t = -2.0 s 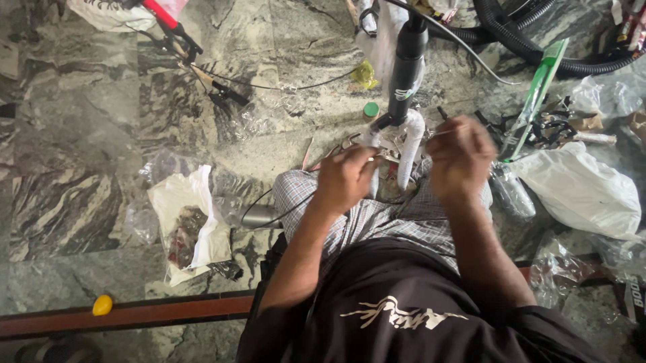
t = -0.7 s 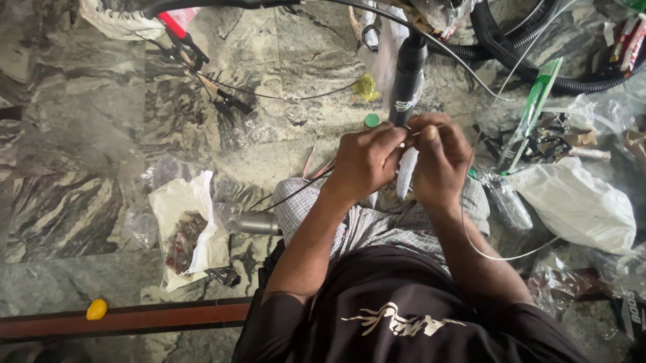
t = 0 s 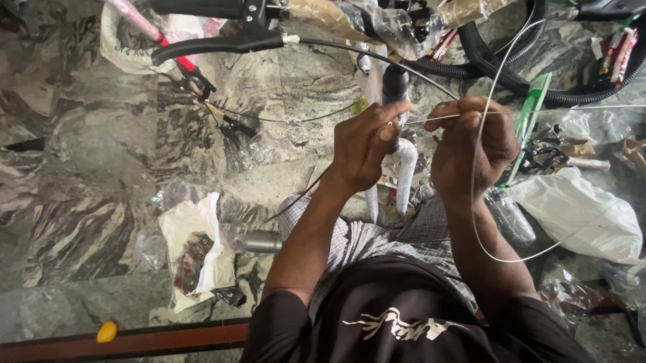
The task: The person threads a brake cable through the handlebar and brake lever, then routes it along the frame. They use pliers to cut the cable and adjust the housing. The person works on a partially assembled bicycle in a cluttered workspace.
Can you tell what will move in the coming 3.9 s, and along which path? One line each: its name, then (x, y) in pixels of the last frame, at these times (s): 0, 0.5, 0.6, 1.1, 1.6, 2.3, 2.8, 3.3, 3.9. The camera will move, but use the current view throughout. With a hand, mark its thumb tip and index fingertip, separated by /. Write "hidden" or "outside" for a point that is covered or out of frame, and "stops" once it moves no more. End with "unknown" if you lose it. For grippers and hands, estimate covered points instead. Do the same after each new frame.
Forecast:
thin silver brake wire: (474, 207) (455, 207) (455, 207) (439, 194) (430, 104) (458, 147) (423, 222) (416, 136) (399, 126)
left hand: (391, 124)/(405, 103) (395, 122)/(400, 108) (397, 122)/(402, 107) (400, 122)/(406, 112) (402, 133)/(406, 122) (403, 143)/(402, 132) (393, 139)/(397, 131) (382, 137)/(384, 128) (387, 134)/(388, 125)
right hand: (480, 119)/(469, 105) (466, 113)/(455, 99) (471, 114)/(458, 99) (434, 119)/(429, 116) (450, 109)/(416, 110) (482, 129)/(443, 116) (469, 122)/(441, 112) (445, 127)/(428, 123) (451, 134)/(409, 128)

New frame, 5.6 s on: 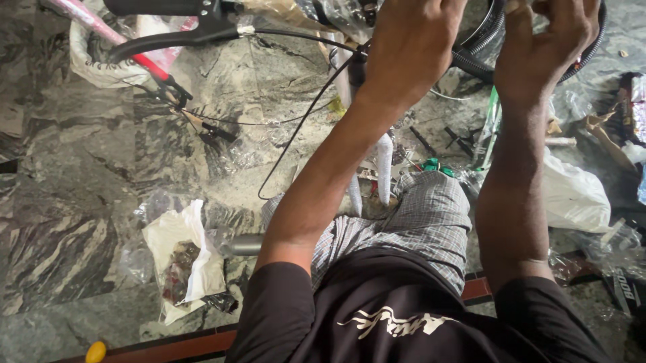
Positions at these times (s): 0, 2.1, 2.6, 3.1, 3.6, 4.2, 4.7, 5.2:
plastic-wrapped bicycle frame with handlebar and fork: (357, 81) hidden hidden (323, 56) (298, 14) (388, 62) (406, 71) (398, 75)
black brake cable housing: (301, 126) (297, 102) (318, 125) (360, 116) (383, 104) (389, 104) (402, 148) (384, 151)
left hand: (444, 6)/outside (239, 133)/(255, 138) (318, 95)/(320, 68) (330, 113)/(336, 116) (340, 82)/(357, 76) (348, 78)/(364, 73) (366, 106)/(380, 96) (367, 96)/(359, 80)

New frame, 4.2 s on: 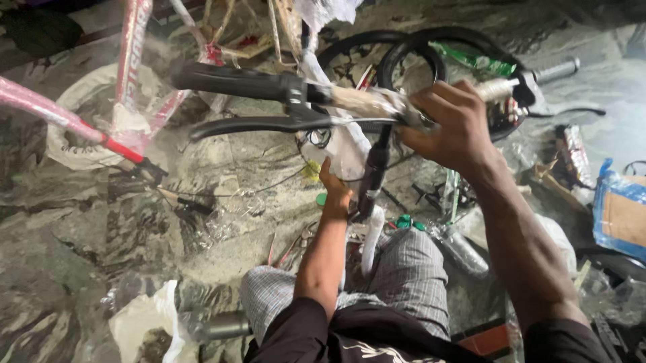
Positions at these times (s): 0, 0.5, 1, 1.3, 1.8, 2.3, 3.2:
plastic-wrapped bicycle frame with handlebar and fork: (371, 151) (384, 151) (381, 146) (369, 142) (321, 161) (349, 164) (343, 177)
black brake cable housing: (368, 176) (387, 216) (373, 223) (308, 183) (244, 160) hidden hidden
left hand: (331, 156)/(343, 151) (350, 181)/(361, 172) (353, 175)/(345, 162) (350, 169)/(330, 174) (304, 170)/(278, 149) (321, 171)/(301, 156) (320, 164)/(301, 144)
right hand: (401, 127)/(408, 103) (569, 200)/(563, 194) (588, 205)/(570, 205) (517, 71)/(500, 67) (462, 95)/(447, 89) (441, 151)/(410, 147) (384, 166)/(385, 171)

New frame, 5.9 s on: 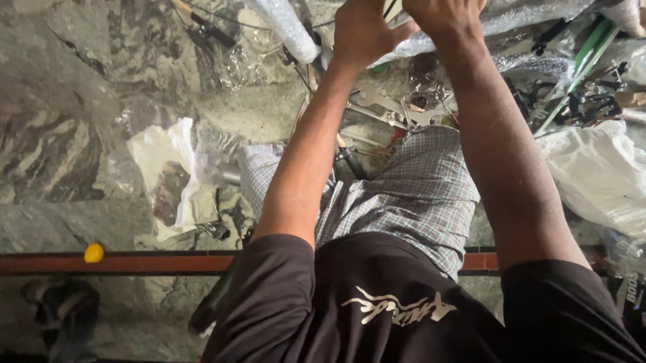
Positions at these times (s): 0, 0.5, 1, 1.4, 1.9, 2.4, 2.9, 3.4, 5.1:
plastic-wrapped bicycle frame with handlebar and fork: (424, 35) (381, 30) (402, 16) stops
black brake cable housing: hidden hidden hidden (414, 56) (422, 99) (432, 117) (412, 99) (400, 126) (416, 129)
thin silver brake wire: hidden hidden hidden hidden hidden hidden (476, 80) (521, 123) (513, 153)
left hand: (415, 28)/outside (359, 58)/(342, 27) (334, 151)/(331, 151) (317, 119)/(314, 118) (317, 85)/(313, 80) (333, 106)/(333, 107) (382, 112)/(375, 108) (499, 125)/(502, 115) (508, 138)/(511, 134)

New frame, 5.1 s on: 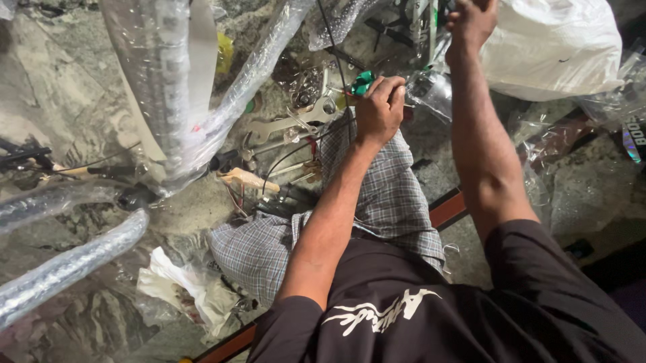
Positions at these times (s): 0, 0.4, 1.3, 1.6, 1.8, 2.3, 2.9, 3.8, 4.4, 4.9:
black brake cable housing: (318, 139) (317, 133) (322, 131) (319, 129) (322, 131) (266, 147) (241, 163) (200, 190) stops
thin silver brake wire: (416, 96) (413, 100) (430, 101) (430, 97) (429, 98) hidden hidden hidden hidden hidden
black and silver brake caliper: hidden hidden (530, 13) (510, 25) (536, 32) (384, 94) (290, 138) (302, 217) (274, 160) (254, 190)
left hand: (401, 86)/(402, 80) (401, 88)/(401, 81) (408, 99)/(408, 94) (412, 100)/(411, 96) (413, 101)/(412, 98) (319, 102)/(320, 92) (216, 180)/(220, 155) (273, 204)/(303, 188) (270, 175)/(263, 145) (228, 201)/(229, 162)
right hand: outside outside (502, 30)/(500, 26) (508, 42)/(509, 34) (527, 38)/(529, 25) (412, 103)/(404, 102) (309, 114)/(317, 122) (293, 196)/(287, 188) (282, 172)/(285, 171) (257, 192)/(263, 189)

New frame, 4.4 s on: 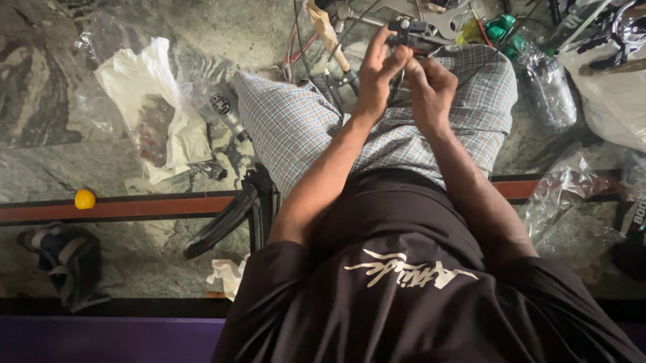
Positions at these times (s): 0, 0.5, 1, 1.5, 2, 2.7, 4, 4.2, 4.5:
black and silver brake caliper: (406, 45) (388, 57) (370, 57) (369, 60) (375, 62) (373, 39) (394, 41) (396, 42) (406, 40)
small metal wrench: hidden hidden hidden hidden hidden hidden (490, 2) (497, 4) (468, 10)
left hand: (399, 56)/(391, 25) (363, 47)/(367, 9) (368, 48)/(352, 14) (366, 47)/(349, 24) (373, 48)/(359, 23) (389, 46)/outside (366, 28)/outside (366, 31)/outside (365, 33)/outside
right hand: (409, 63)/(407, 66) (397, 59)/(400, 61) (406, 55)/(406, 44) (406, 118)/(407, 114) (415, 70)/(414, 69) (396, 82)/(399, 70) (480, 18)/(489, 7) (485, 18)/(489, 15) (464, 30)/(456, 31)

